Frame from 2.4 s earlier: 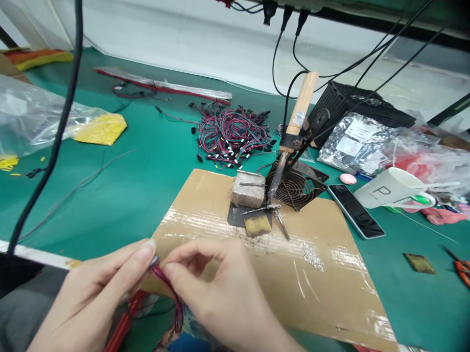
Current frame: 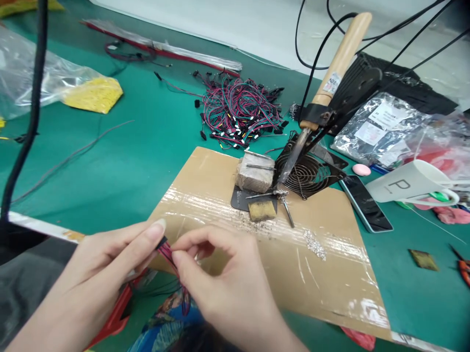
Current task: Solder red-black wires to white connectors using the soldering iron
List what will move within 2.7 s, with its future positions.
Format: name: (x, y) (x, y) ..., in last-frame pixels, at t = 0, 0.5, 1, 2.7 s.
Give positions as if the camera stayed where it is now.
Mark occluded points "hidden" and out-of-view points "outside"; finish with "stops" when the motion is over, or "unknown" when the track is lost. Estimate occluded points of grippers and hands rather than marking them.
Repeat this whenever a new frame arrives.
bundle of red-black wires: (173, 262) (168, 253) (169, 258) (157, 255)

